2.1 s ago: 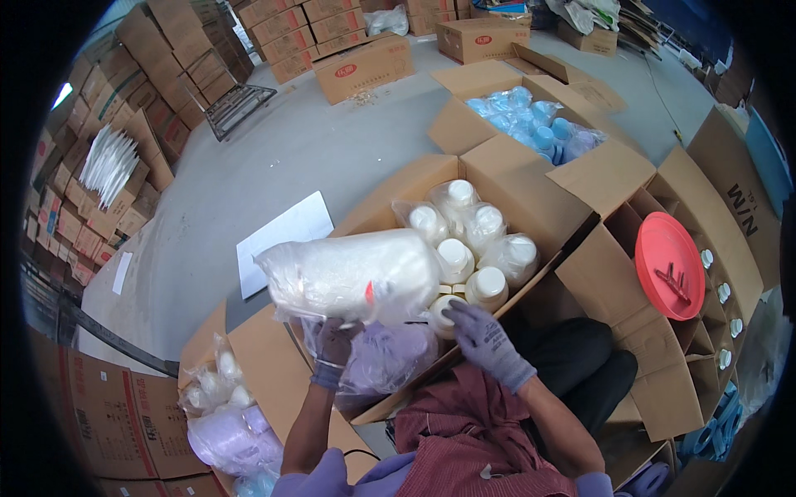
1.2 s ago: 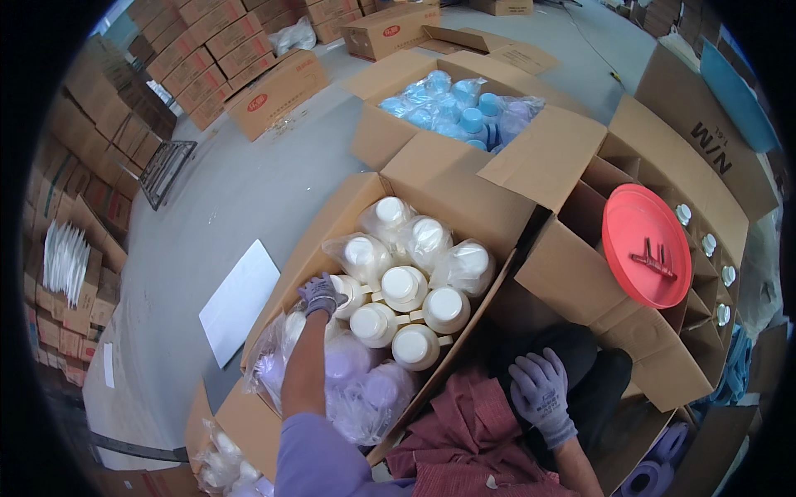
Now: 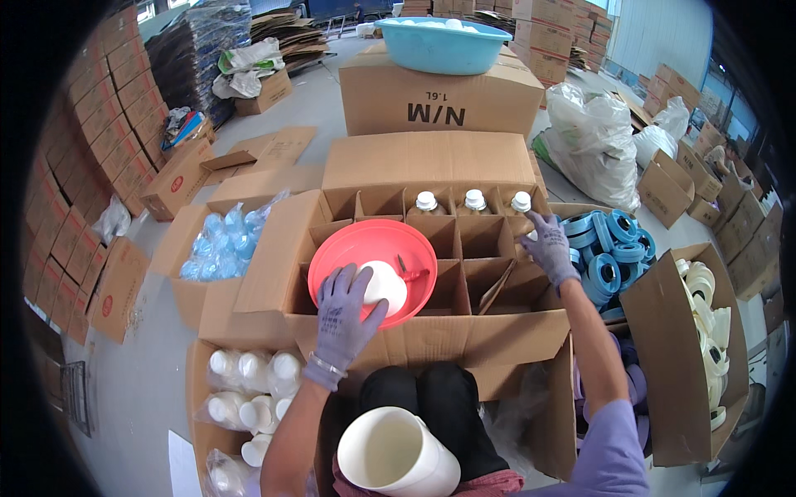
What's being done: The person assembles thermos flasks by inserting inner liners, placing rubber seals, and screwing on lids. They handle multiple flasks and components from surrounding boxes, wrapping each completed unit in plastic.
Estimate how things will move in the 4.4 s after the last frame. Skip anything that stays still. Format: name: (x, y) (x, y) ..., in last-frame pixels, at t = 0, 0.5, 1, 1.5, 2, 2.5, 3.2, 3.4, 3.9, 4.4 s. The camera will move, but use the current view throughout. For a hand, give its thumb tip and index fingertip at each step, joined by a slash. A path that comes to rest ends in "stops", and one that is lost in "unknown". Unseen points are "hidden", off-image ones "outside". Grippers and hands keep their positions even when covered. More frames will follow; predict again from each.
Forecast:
white thermos shell with handle: (398, 457) (398, 457) (398, 457) (346, 468) (341, 438) (399, 435) (426, 403) (419, 440) stops
silver glass liner: (531, 244) (539, 224) (348, 392) (392, 468) (391, 413) (368, 379) (405, 416) (415, 426) stops
cream thermos base ring: hidden hidden hidden hidden hidden hidden (710, 352) (712, 307) (386, 323) (413, 359)
left hand: (379, 305)/(366, 266) (426, 258)/(453, 254) (325, 389)/(298, 312) (350, 469)/(336, 440) (343, 435)/(338, 419) (380, 405)/(373, 391) (416, 405)/(403, 399) (472, 387)/(467, 349) (383, 375)/(367, 327) (421, 423)/(394, 350)
right hand: (524, 233)/(530, 218) (586, 223)/(596, 195) (456, 426)/(464, 381) outside/(372, 450) (372, 461)/(383, 396) (460, 482)/(455, 460) (698, 361)/(708, 356) (701, 326)/(709, 316) (410, 372)/(423, 316) (411, 363)/(398, 346)

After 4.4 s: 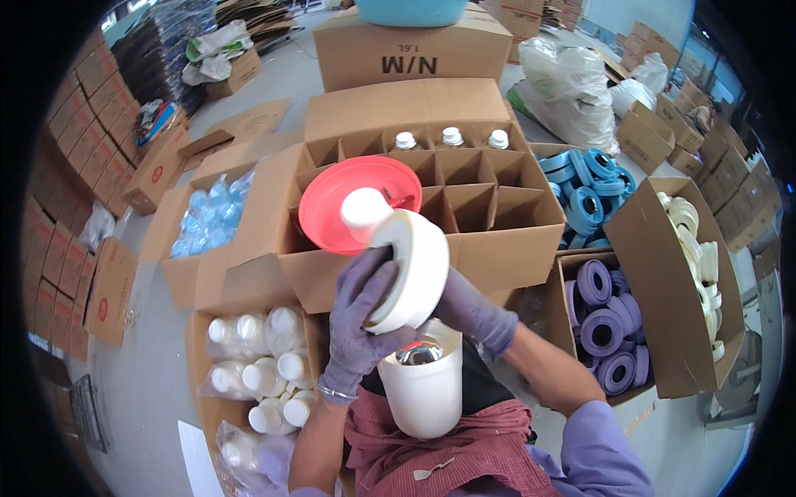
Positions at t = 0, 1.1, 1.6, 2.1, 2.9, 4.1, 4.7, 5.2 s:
white thermos shell with handle: (422, 385) (420, 392) (455, 420) (469, 386) (426, 348) (279, 236) (428, 392) (422, 393)
white thermos cup lid: (366, 212) (366, 212) (366, 212) (366, 212) (366, 212) (381, 284) (406, 328) (409, 326)
cream thermos base ring: (408, 272) (414, 347) (525, 404) (536, 386) (485, 321) (204, 201) hidden hidden
left hand: (424, 334)/(389, 261) (398, 357)/(397, 335) (434, 415)/(435, 385) (455, 398)/(466, 387) (371, 354)/(381, 333) (330, 291)/(297, 276) (395, 384)/(396, 361) (390, 322)/(400, 307)
right hand: (406, 277)/(392, 267) (435, 344)/(417, 323) (509, 372)/(507, 361) (525, 325)/(491, 342) (466, 284)/(451, 267) (364, 306)/(403, 251) (402, 320)/(396, 305) (563, 275)/(564, 259)

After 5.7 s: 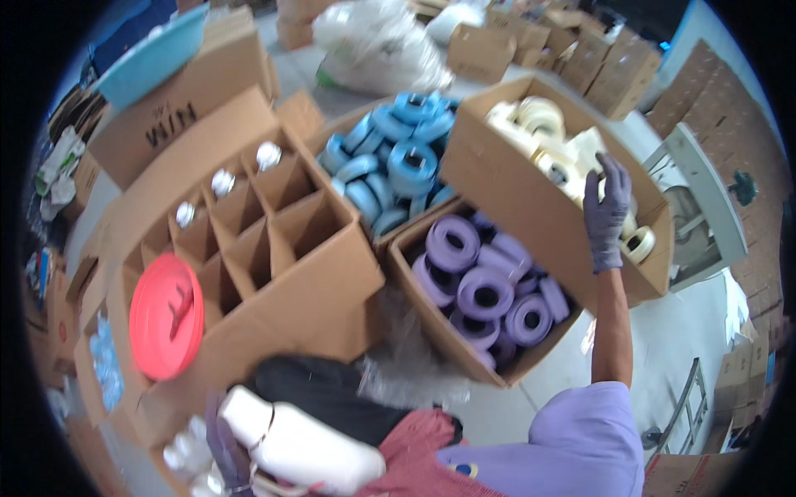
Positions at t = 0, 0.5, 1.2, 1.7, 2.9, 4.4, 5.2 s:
white thermos shell with handle: (316, 451) (310, 452) (305, 461) (305, 461) (280, 468) hidden outside
white thermos cup lid: (246, 415) (244, 413) (220, 428) (220, 428) (216, 449) hidden outside
clear plastic bag: (414, 373) (393, 381) (326, 313) (243, 363) (278, 471) hidden outside
white thermos shell with handle: outside outside outside outside outside (210, 484) (310, 425)
white thermos cup lid: outside outside outside outside outside outside (180, 322)
left hand: (217, 420)/(216, 395) (231, 414)/(216, 383) (328, 353)/(309, 311) (227, 424)/(218, 406) (279, 477)/(272, 460) outside (186, 343)/(159, 320)
right hand: (593, 173)/(599, 158) (369, 361)/(379, 364) (359, 342)/(349, 343) (311, 398)/(310, 393) (393, 458)/(387, 451) (215, 413)/(221, 413) (243, 180)/(238, 167)

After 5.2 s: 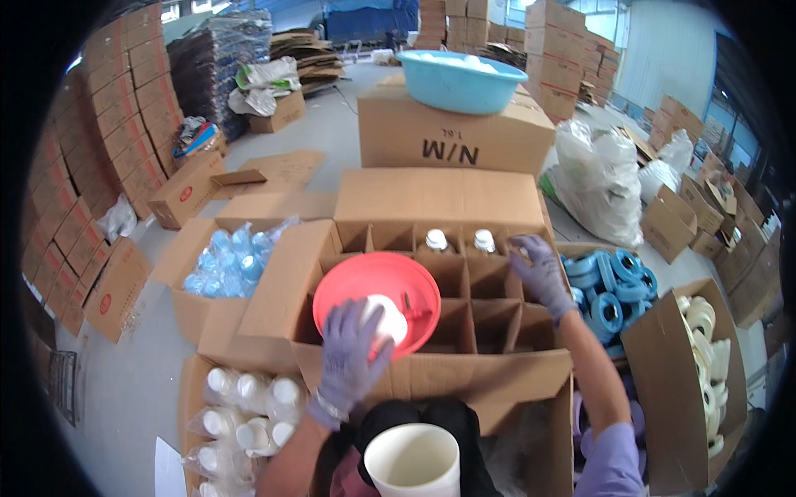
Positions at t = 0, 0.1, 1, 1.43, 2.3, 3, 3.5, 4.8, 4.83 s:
white thermos shell with handle: (414, 466) (414, 466) (414, 466) (414, 466) (343, 441) (412, 464) (421, 463) outside outside
silver glass liner: (527, 252) (545, 247) (479, 322) (386, 418) (378, 426) (414, 438) (409, 439) (421, 469) (421, 469)
cream thermos base ring: hidden hidden hidden hidden hidden hidden (701, 384) (429, 390) (430, 392)
left hand: (385, 343)/(379, 309) (417, 380)/(417, 345) (416, 322)/(399, 290) (379, 417)/(360, 355) (369, 460)/(362, 440) (413, 437)/(404, 427) (413, 443)/(414, 436) (434, 437)/(412, 367) (423, 433)/(407, 368)
right hand: (512, 256)/(513, 243) (534, 247)/(540, 228) (561, 321)/(569, 308) (471, 452)/(464, 427) (351, 475)/(363, 415) outside/(443, 496) (706, 385)/(714, 385) (447, 354)/(410, 387) (443, 359)/(410, 399)

